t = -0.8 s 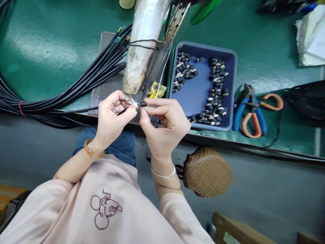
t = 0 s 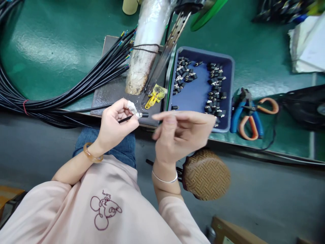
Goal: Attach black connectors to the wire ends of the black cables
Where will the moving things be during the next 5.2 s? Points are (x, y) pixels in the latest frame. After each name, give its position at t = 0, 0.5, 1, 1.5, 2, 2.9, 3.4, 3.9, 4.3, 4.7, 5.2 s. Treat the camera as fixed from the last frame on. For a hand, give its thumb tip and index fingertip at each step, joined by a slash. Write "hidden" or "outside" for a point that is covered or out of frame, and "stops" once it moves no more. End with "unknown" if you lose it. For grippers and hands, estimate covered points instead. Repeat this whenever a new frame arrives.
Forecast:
black cable with coloured wire ends: (123, 120) (119, 128) (117, 128) (121, 124) (121, 121) (122, 115) (122, 118) (120, 127) (116, 126) (120, 120) (121, 115)
small black connector: (144, 115) (144, 122) (139, 121) (143, 116) (141, 112) (145, 106) (143, 110) (146, 121) (139, 118) (143, 112) (144, 106)
thin silver solder wire: (169, 85) (162, 84) (164, 88) (168, 84) (167, 80) (161, 76) (165, 79) (169, 85) (176, 87) (170, 82) (170, 75)
left hand: (138, 118)/(133, 115) (136, 125)/(134, 127) (136, 124)/(136, 125) (135, 119)/(135, 123) (136, 113)/(130, 122) (137, 108)/(137, 112) (135, 113)/(134, 116) (139, 124)/(137, 123) (131, 121)/(129, 125) (135, 115)/(130, 120) (135, 109)/(133, 113)
right hand: (164, 117)/(164, 116) (146, 117)/(141, 124) (140, 122)/(138, 119) (145, 120)/(145, 122) (143, 115)/(143, 122) (141, 111)/(144, 116) (141, 116)/(143, 123) (147, 119)/(149, 124) (181, 126)/(185, 121) (144, 119)/(144, 124) (145, 113)/(144, 118)

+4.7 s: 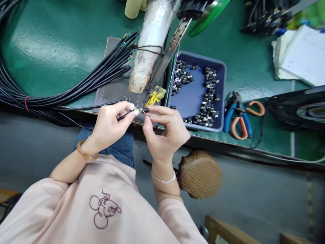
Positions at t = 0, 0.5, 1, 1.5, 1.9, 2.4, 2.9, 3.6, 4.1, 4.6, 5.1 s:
black cable with coloured wire ends: (122, 117) (124, 113) (123, 115) (122, 125) (118, 126) (121, 124) (118, 123) (121, 115) (122, 109) (123, 110) (123, 112)
small black connector: (145, 110) (146, 104) (144, 107) (148, 120) (141, 122) (140, 121) (139, 120) (143, 112) (145, 106) stops
thin silver solder wire: (172, 81) (172, 74) (172, 75) (169, 81) (168, 87) (169, 87) (160, 88) (168, 83) (166, 80) stops
left hand: (137, 113)/(132, 118) (138, 107)/(135, 111) (134, 111)/(131, 115) (139, 123)/(139, 124) (141, 125)/(134, 128) (137, 120)/(135, 125) (143, 120)/(133, 123) (146, 113)/(134, 116) (149, 105)/(136, 110) (146, 103)/(138, 109) (143, 107)/(137, 110)
right hand: (146, 117)/(146, 121) (147, 110)/(146, 115) (144, 115)/(145, 121) (151, 113)/(147, 127) (144, 122)/(141, 124) (140, 120)/(139, 124) (142, 121)/(141, 119) (144, 119)/(144, 124) (145, 114)/(146, 119) (145, 111)/(145, 113) (145, 114)/(146, 121)

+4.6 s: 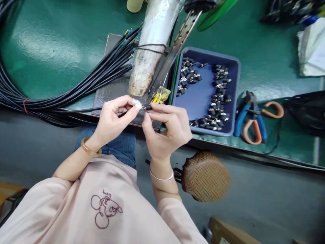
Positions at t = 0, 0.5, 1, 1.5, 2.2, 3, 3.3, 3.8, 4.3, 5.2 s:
black cable with coloured wire ends: (122, 114) (122, 115) (123, 114) (123, 113) (124, 115) (124, 119) (123, 120) (122, 122) hidden hidden
black cable with coloured wire ends: (93, 109) (93, 109) (93, 109) (93, 109) (93, 109) (93, 109) (93, 109) (93, 109) (109, 108) (116, 141)
small black connector: (147, 108) (146, 109) (147, 108) (146, 109) (147, 107) (146, 113) (145, 114) (143, 118) hidden hidden
thin silver solder wire: (165, 81) (167, 83) (164, 84) (162, 87) (160, 89) (162, 92) (163, 91) (162, 93) (196, 83) (193, 65)
left hand: (147, 106)/(138, 112) (144, 110)/(138, 113) (146, 108)/(138, 112) (148, 106)/(136, 114) (145, 106)/(139, 111) (143, 114)/(138, 116) (142, 114)/(137, 117) (141, 120)/(136, 121) (113, 115)/(114, 115) (132, 155)/(127, 156)
right hand: (146, 114)/(146, 117) (146, 118)/(147, 125) (146, 113)/(145, 120) (146, 115)/(147, 121) (147, 114)/(148, 123) (146, 119)/(148, 126) (146, 120)/(147, 126) (143, 121)/(144, 126) (224, 128)/(240, 129) (187, 106)/(191, 109)

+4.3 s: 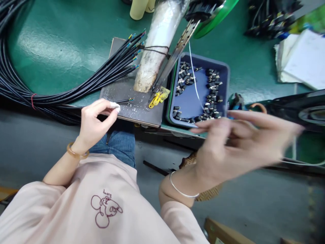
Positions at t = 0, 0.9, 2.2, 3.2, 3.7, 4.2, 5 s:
black cable with coloured wire ends: (114, 104) (122, 134) (117, 112) (119, 113) (122, 110) (124, 105) (126, 102)
small black connector: hidden (197, 106) (150, 109) (146, 113) (145, 109) (147, 104) (148, 102)
thin silver solder wire: (195, 81) (191, 67) (174, 68) (173, 75) (175, 74) (174, 73) (177, 68)
left hand: (119, 110)/(119, 110) (137, 147)/(132, 149) (143, 110)/(131, 117) (146, 111)/(133, 117) (151, 107)/(136, 116) (153, 102)/(140, 109) (154, 100)/(140, 107)
right hand: (221, 122)/(235, 121) (185, 104)/(190, 107) (150, 115)/(148, 119) (147, 122)/(146, 124) (145, 116)/(145, 122) (146, 112)/(147, 117) (148, 109)/(147, 113)

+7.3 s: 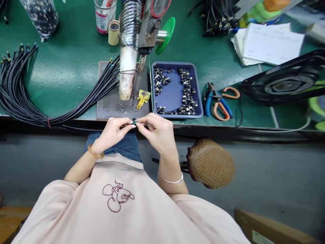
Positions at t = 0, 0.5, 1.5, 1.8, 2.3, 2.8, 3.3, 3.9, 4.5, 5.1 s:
black cable with coloured wire ends: (122, 126) (121, 126) (116, 126) (114, 124) (116, 125) (116, 122) (117, 119) (118, 114) (118, 114) (118, 118)
small black connector: (136, 122) (135, 121) (131, 120) (133, 118) (135, 118) (134, 115) (134, 111) (135, 107) (135, 107) (134, 112)
thin silver solder wire: (150, 88) (147, 88) (141, 94) (144, 91) (143, 94) (144, 94) (145, 89) (148, 81) (147, 81) (145, 85)
left hand: (138, 126)/(130, 132) (137, 124)/(129, 132) (133, 122)/(127, 126) (131, 121)/(125, 123) (134, 123)/(129, 126) (133, 119)/(127, 122) (136, 117)/(129, 121) (134, 112)/(129, 116) (139, 111)/(128, 116) (133, 114)/(130, 122)
right hand: (137, 122)/(135, 126) (136, 122)/(135, 125) (131, 122)/(130, 125) (134, 118)/(132, 116) (133, 120)/(134, 120) (145, 116)/(147, 116) (136, 115)/(135, 118) (137, 114)/(135, 118) stops

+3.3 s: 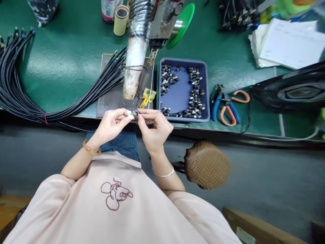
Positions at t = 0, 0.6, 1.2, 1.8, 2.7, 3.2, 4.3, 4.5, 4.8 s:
black cable with coloured wire ends: (119, 119) (119, 114) (119, 113) (119, 118) (119, 109) (118, 110) (116, 124) stops
small black connector: (137, 111) (138, 107) (138, 107) (137, 112) (139, 105) (138, 106) (138, 117) stops
thin silver solder wire: (151, 88) (155, 79) (155, 79) (151, 83) (153, 78) (154, 79) (152, 89) (152, 90) (155, 88)
left hand: (139, 118)/(130, 122) (138, 112)/(131, 116) (143, 112)/(131, 115) (136, 115)/(132, 122) (139, 105)/(134, 116) (141, 106)/(131, 117) (132, 121)/(131, 124) (133, 124)/(131, 128) (133, 125)/(130, 129)
right hand: (138, 115)/(138, 119) (140, 114)/(138, 118) (139, 114)/(137, 119) (141, 114)/(137, 118) (139, 109)/(138, 113) (140, 113)/(139, 118) (141, 122)/(137, 113) (138, 124)/(133, 119) (145, 118)/(139, 114)

